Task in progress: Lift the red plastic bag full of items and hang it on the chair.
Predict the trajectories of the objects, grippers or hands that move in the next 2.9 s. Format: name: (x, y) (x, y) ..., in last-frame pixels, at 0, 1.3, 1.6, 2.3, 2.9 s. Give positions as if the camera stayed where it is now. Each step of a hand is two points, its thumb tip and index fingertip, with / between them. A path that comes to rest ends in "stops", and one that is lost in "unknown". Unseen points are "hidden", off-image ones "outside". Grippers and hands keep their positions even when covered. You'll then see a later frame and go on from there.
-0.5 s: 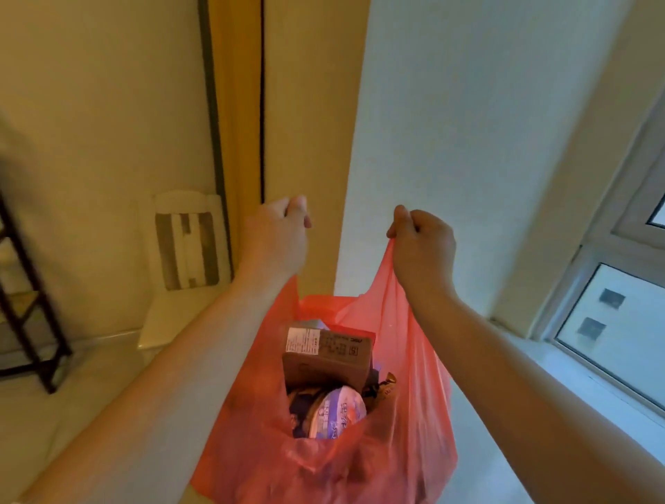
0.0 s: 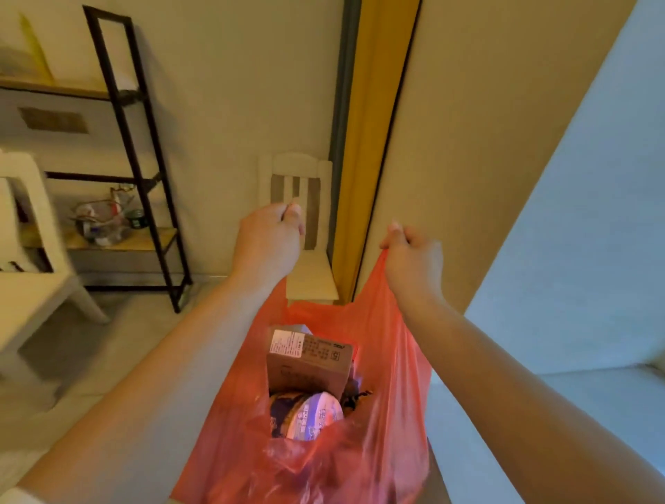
red plastic bag of groceries: (312, 405) (286, 211) (283, 194) (291, 192) (288, 200)
left hand: (291, 198)/(302, 232) (262, 162)/(268, 173) (268, 157)/(273, 167) (279, 163)/(282, 171) (277, 177)/(278, 186)
right hand: (396, 220)/(380, 244) (306, 165)/(301, 173) (308, 160)/(303, 166) (316, 169)/(312, 176) (315, 187)/(314, 195)

